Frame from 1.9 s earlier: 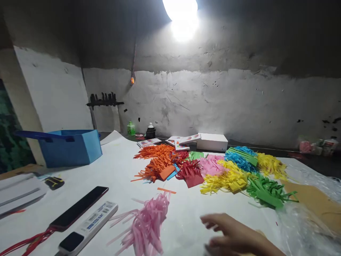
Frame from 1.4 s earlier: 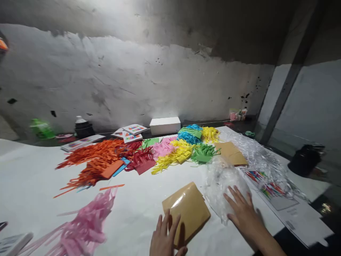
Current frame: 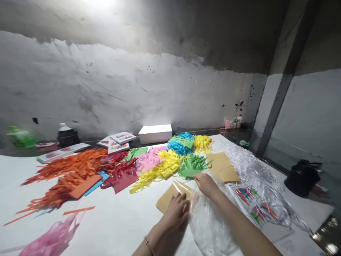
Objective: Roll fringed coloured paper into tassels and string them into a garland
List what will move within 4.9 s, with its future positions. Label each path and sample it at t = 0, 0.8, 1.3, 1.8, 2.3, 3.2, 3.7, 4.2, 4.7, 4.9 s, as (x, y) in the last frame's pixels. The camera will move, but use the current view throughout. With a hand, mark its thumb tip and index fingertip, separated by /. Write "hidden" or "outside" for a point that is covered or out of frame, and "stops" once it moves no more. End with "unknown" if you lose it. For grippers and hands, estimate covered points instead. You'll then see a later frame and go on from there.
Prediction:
folded stack of green fringed paper: (193, 167) (170, 181) (156, 230) (160, 233) (163, 235) (164, 232) (162, 242) stops
left hand: (186, 213)/(189, 203) (163, 162)/(167, 165) (137, 235)/(153, 230) outside/(151, 246) (139, 254)/(152, 242) outside/(156, 243) (140, 254)/outside (142, 251)/outside (143, 252)/(158, 248) (144, 253)/(159, 248)
right hand: (192, 182)/(192, 178) (171, 158)/(168, 157) (149, 236)/(140, 237) outside (146, 255)/outside outside (147, 255)/outside (150, 251)/outside (150, 254)/outside (151, 255)/outside

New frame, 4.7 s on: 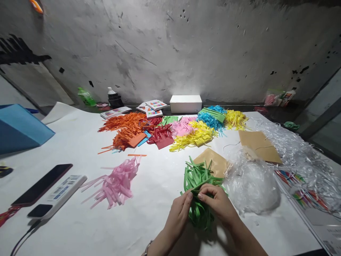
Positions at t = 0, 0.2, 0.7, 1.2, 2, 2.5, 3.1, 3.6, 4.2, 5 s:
folded stack of green fringed paper: (201, 190) (201, 190) (201, 189) (201, 190) (201, 188) (198, 194) (168, 160) (215, 119) (228, 140) (228, 140)
green fringed tissue sheet: hidden hidden hidden hidden hidden hidden (251, 191) (249, 196) (244, 205) (195, 228)
left hand: (194, 192)/(202, 193) (194, 193)/(202, 192) (195, 193)/(203, 191) (196, 194)/(202, 191) (199, 192)/(199, 203) (192, 189)/(203, 184) (149, 146)/(148, 144) (213, 110)/(210, 109) (232, 186)/(238, 192) (182, 206)/(200, 213)
right hand: (198, 194)/(201, 201) (199, 195)/(201, 201) (198, 201)/(199, 202) (200, 194)/(203, 199) (205, 198)/(197, 181) (210, 182)/(202, 181) (287, 194)/(276, 187) unknown

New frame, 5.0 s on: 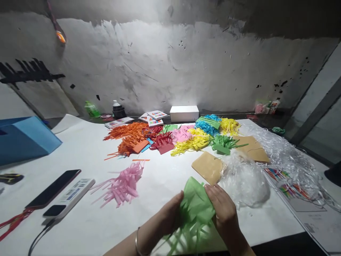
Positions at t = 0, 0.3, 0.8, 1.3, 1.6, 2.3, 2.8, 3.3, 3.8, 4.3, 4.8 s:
green fringed tissue sheet: (196, 210) (219, 197) (183, 214) (189, 214) (189, 214) (193, 212) (190, 207) (189, 204) (189, 210) (188, 207) (186, 210)
left hand: (184, 191)/(199, 199) (206, 223)/(207, 229) (167, 224)/(172, 208) (181, 229)/(186, 229) (182, 228)/(185, 230) (184, 226)/(188, 228) (182, 203)/(182, 209) (183, 201)/(183, 197) (184, 217)/(185, 218) (177, 206)/(177, 211) (183, 212)/(184, 215)
right hand: (214, 201)/(205, 189) (247, 190)/(238, 175) (206, 224)/(193, 214) (198, 230)/(194, 225) (195, 231)/(192, 225) (206, 220)/(205, 206) (198, 200)/(198, 208) (194, 207)/(193, 216) (198, 212)/(195, 218) (195, 202)/(197, 202) (189, 210)/(188, 216)

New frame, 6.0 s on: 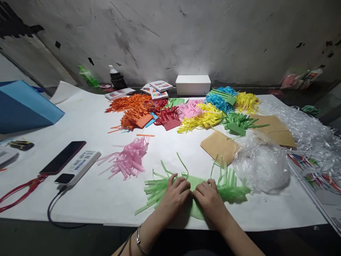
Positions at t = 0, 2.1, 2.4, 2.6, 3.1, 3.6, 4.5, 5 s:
green fringed tissue sheet: (193, 191) (257, 235) (258, 232) (261, 235) (281, 244) (246, 227) (232, 235) (224, 241)
left hand: (190, 192)/(191, 196) (289, 255)/(266, 251) (295, 255)/(281, 252) (288, 225)/(282, 231) (267, 203)/(269, 207) (266, 230)/(261, 230) (244, 233)/(239, 241) (246, 237)/(232, 237)
right hand: (196, 191)/(196, 199) outside/(282, 245) outside/(288, 240) outside/(295, 253) outside (284, 246)/(275, 249) (258, 243)/(253, 254) (246, 240)/(238, 244)

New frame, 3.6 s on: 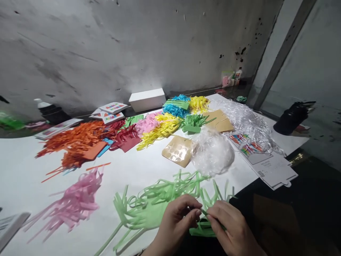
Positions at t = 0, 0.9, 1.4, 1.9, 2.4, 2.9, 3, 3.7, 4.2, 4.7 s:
green fringed tissue sheet: (205, 215) (196, 229) (191, 239) (184, 235) (99, 207) (39, 229) stops
green fringed tissue sheet: (155, 210) (155, 210) (155, 210) (155, 210) (151, 217) (160, 208) (157, 210) (164, 210) (163, 218) (169, 216)
left hand: (201, 210)/(201, 212) (184, 223)/(185, 232) (185, 225)/(180, 232) (168, 233)/(165, 243) (13, 231)/(12, 229) (145, 208)/(147, 197) (134, 202)/(134, 193) (156, 225)/(163, 216) (142, 197)/(141, 190) (157, 227)/(164, 228)
right hand: (212, 215)/(207, 222) (195, 224)/(192, 236) (188, 227)/(184, 235) (181, 236)/(179, 244) (161, 229)/(155, 214) (164, 227)/(157, 223) (165, 228)/(159, 224) (172, 227)/(158, 220) (178, 228)/(165, 228) (177, 220)/(171, 221)

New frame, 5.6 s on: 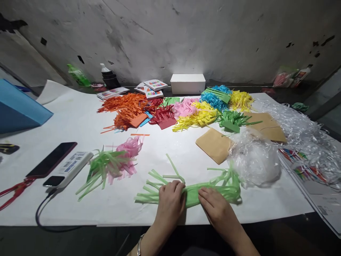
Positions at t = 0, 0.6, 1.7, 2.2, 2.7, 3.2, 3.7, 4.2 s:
green fringed tissue sheet: (192, 195) (196, 200) (194, 198) (194, 197) (197, 219) (199, 218) (198, 224) (198, 222)
left hand: (183, 191)/(186, 189) (185, 200)/(186, 206) (186, 197)/(189, 203) (187, 199)/(192, 200) (194, 219)/(195, 222) (189, 214)/(191, 219) (192, 220)/(194, 228) (190, 219)/(194, 223)
right hand: (206, 202)/(196, 197) (208, 202)/(205, 204) (202, 199)/(199, 203) (203, 199)/(199, 201) (200, 221)/(200, 221) (210, 214)/(208, 222) (211, 226)/(203, 226) (207, 225)/(198, 222)

